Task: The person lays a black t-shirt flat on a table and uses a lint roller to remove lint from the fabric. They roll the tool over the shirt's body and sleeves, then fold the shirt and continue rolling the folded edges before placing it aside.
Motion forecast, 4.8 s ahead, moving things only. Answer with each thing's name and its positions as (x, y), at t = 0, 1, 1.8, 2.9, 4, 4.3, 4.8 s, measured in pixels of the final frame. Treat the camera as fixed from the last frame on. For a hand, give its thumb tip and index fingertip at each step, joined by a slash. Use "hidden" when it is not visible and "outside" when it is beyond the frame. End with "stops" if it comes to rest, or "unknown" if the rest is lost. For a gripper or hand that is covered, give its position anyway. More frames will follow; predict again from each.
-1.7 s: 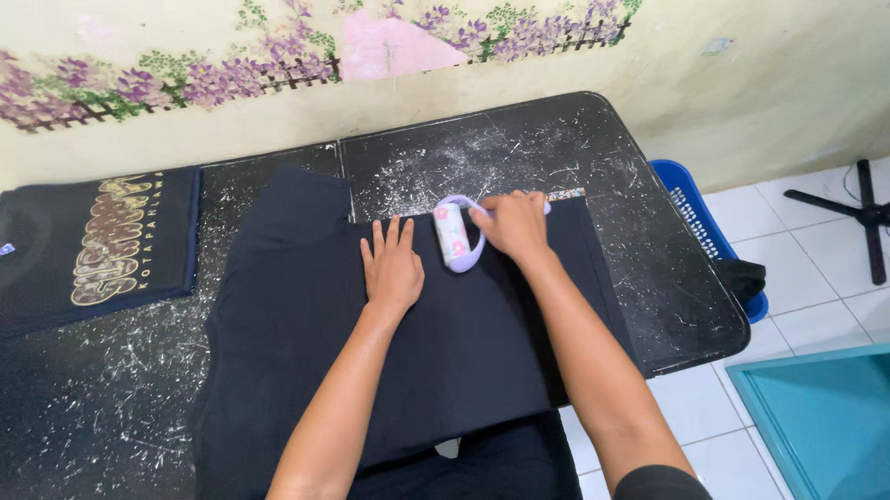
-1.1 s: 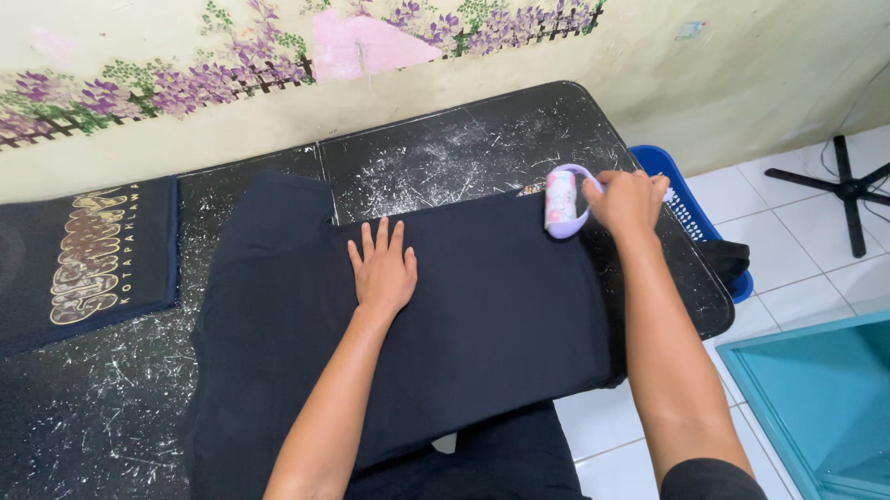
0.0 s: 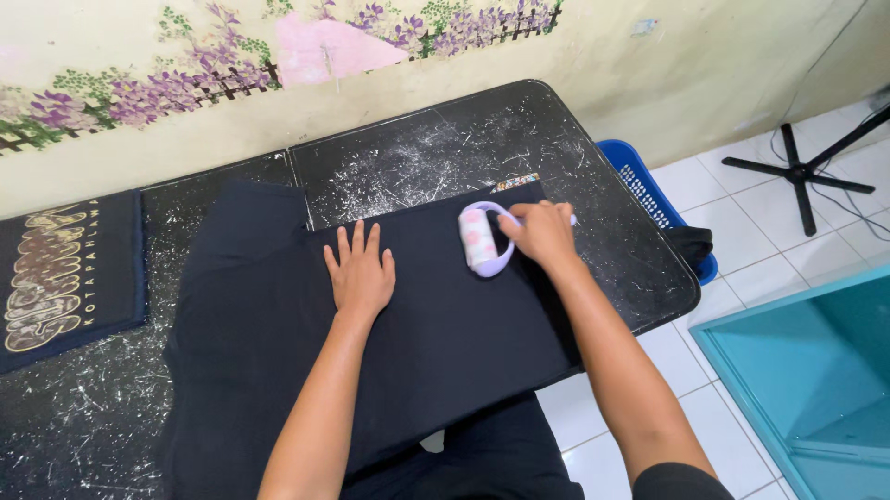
purple lint roller with floral roll: (492, 236) (568, 244) (585, 266) (559, 300) (276, 337) (205, 343) (176, 360)
left hand: (387, 252)/(373, 223) (426, 260)/(415, 225) (464, 276)/(456, 244) (424, 281)/(420, 249) (220, 384)/(191, 361) (192, 409)/(160, 393) (151, 437)/(127, 424)
right hand: (501, 220)/(510, 214) (578, 228)/(587, 228) (598, 250)/(609, 248) (566, 284)/(580, 278) (275, 319)/(304, 312) (206, 328)/(238, 318) (171, 348)/(213, 332)

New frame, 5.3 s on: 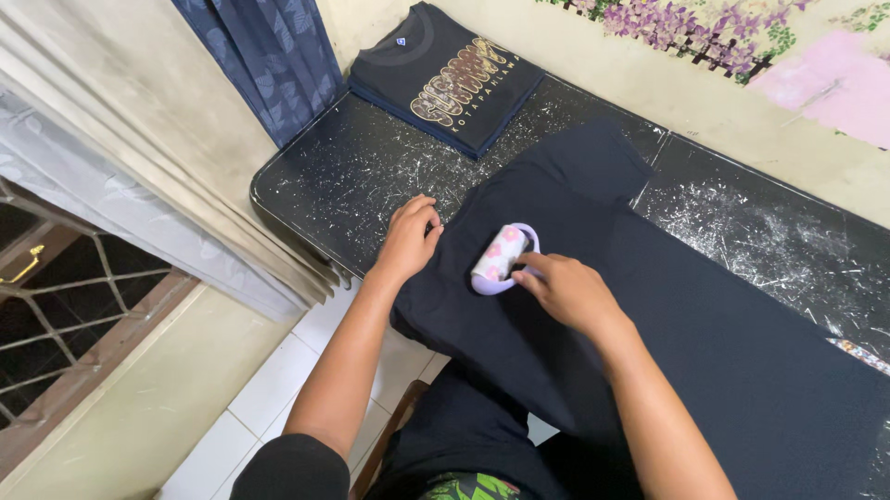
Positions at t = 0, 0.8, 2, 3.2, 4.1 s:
purple lint roller with floral roll: (509, 261) (452, 255) (425, 266) (533, 348) (820, 405)
plain black t-shirt: (633, 326) (633, 325) (633, 325) (641, 344) (641, 344)
left hand: (439, 229)/(434, 224) (408, 261)/(406, 260) (400, 299)/(391, 294) (507, 288)/(508, 259) (592, 310)/(597, 276)
right hand: (517, 275)/(518, 263) (456, 274)/(460, 264) (427, 286)/(433, 276) (555, 369)/(570, 330) (851, 429)/(878, 409)

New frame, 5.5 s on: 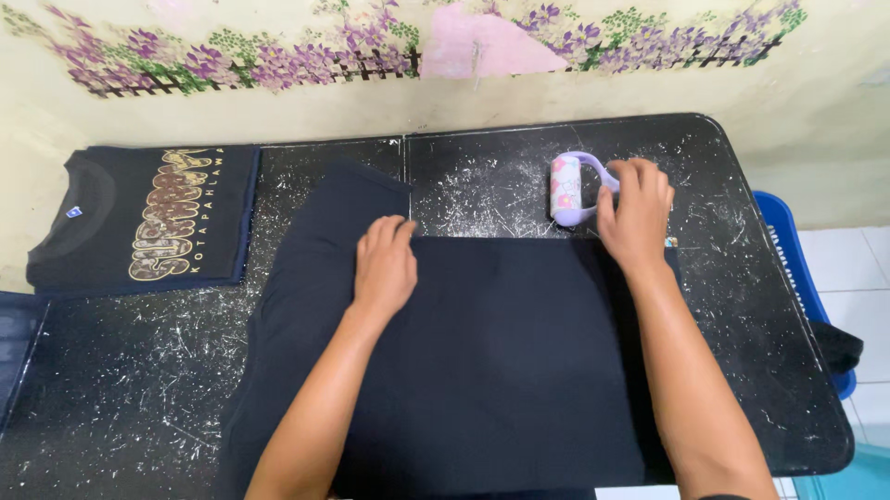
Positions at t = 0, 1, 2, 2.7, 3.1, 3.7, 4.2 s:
purple lint roller with floral roll: (580, 190) (584, 188) (582, 165) (709, 124) (716, 283) (708, 378) (732, 388)
plain black t-shirt: (445, 354) (454, 344) (453, 304) (465, 307) (455, 317) (458, 318) (455, 328)
left hand: (407, 250)/(410, 223) (357, 176)/(355, 170) (529, 207)/(529, 190) (608, 231)/(597, 192) (651, 240)/(662, 198) (635, 418)/(639, 395) outside
right hand: (601, 195)/(606, 172) (643, 235)/(647, 228) (620, 177)/(610, 176) (702, 157)/(749, 157) (674, 342)/(732, 338) (706, 437)/(731, 435) (779, 431)/(770, 424)

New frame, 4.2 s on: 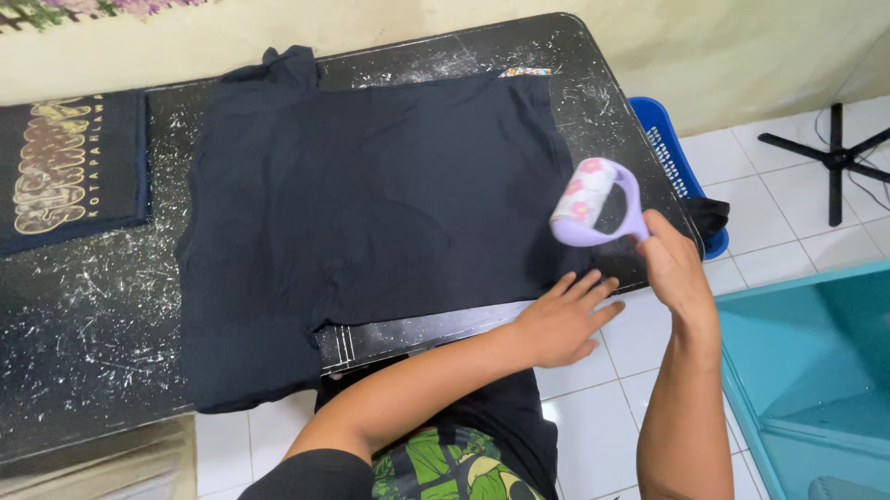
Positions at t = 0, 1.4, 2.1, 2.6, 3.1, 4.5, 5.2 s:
purple lint roller with floral roll: (599, 206) (536, 250) (370, 268) (275, 291) (207, 297) (218, 328) (217, 341)
plain black t-shirt: (375, 215) (373, 213) (373, 213) (354, 224) (354, 217) (342, 212) (332, 216)
left hand: (593, 345)/(621, 304) (396, 287)/(375, 242) (264, 328)/(221, 303) (177, 356)/(172, 366) (177, 355)/(161, 355) (183, 412)/(175, 423) (207, 424)/(207, 417)
right hand: (638, 234)/(635, 236) (552, 244)/(570, 242) (373, 249)/(410, 254) (275, 278)/(313, 268) (196, 292)/(247, 278) (194, 313)/(212, 297) (191, 328)/(210, 314)

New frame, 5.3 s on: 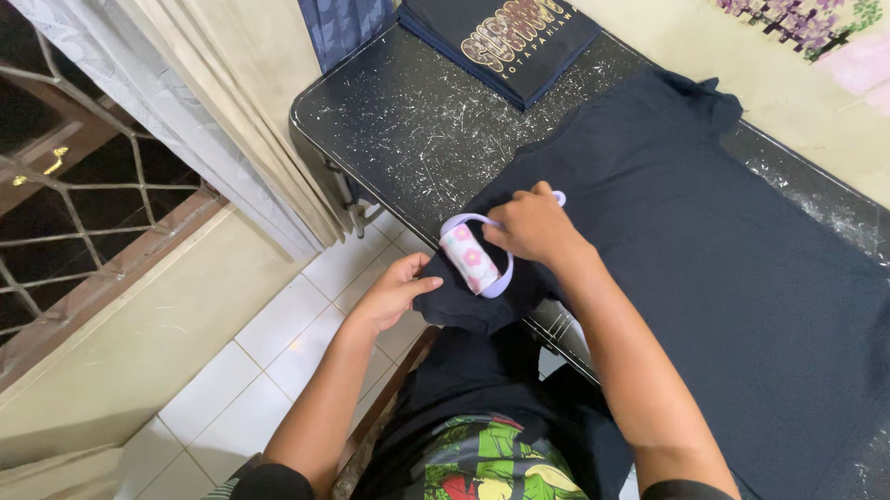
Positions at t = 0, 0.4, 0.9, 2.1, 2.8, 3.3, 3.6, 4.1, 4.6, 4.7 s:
purple lint roller with floral roll: (481, 253) (550, 239) (516, 258) outside outside (855, 460) (862, 430) outside outside outside
plain black t-shirt: (681, 257) (689, 249) (687, 267) (725, 301) (741, 322) (720, 312) (736, 318) (689, 295) (714, 297) (717, 300)
left hand: (440, 281)/(439, 276) (429, 291)/(428, 278) (422, 299)/(423, 283) (822, 497)/(795, 446) outside outside/(810, 468) (812, 481)/(816, 457) outside outside outside
right hand: (489, 232)/(504, 233) (565, 222)/(579, 225) (523, 246)/(540, 247) outside outside outside outside outside outside outside

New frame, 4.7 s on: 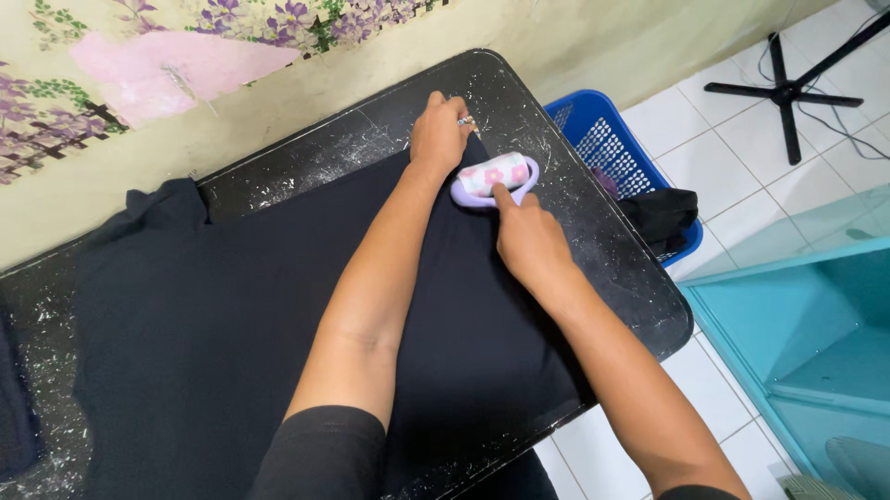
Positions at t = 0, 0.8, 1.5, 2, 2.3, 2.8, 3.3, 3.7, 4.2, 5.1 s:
purple lint roller with floral roll: (496, 185) (518, 306) (571, 217) (559, 243) (574, 239) stops
plain black t-shirt: (313, 340) (300, 394) (300, 394) (300, 394) (294, 389) (249, 434) (265, 399) (245, 422) (232, 426) (250, 353)
left hand: (470, 129)/(462, 116) (496, 279)/(512, 254) (470, 355)/(475, 304) (481, 400)/(485, 347) (371, 453)/(363, 415) outside outside outside outside (45, 488)/(35, 485)
right hand: (513, 222)/(501, 186) (540, 359)/(532, 329) (581, 269)/(580, 238) (575, 306)/(584, 270) (567, 402)/(543, 384) (363, 481)/(336, 473) (507, 404)/(472, 379) (544, 410)/(497, 383) (548, 394)/(524, 376) (500, 321)/(493, 307)

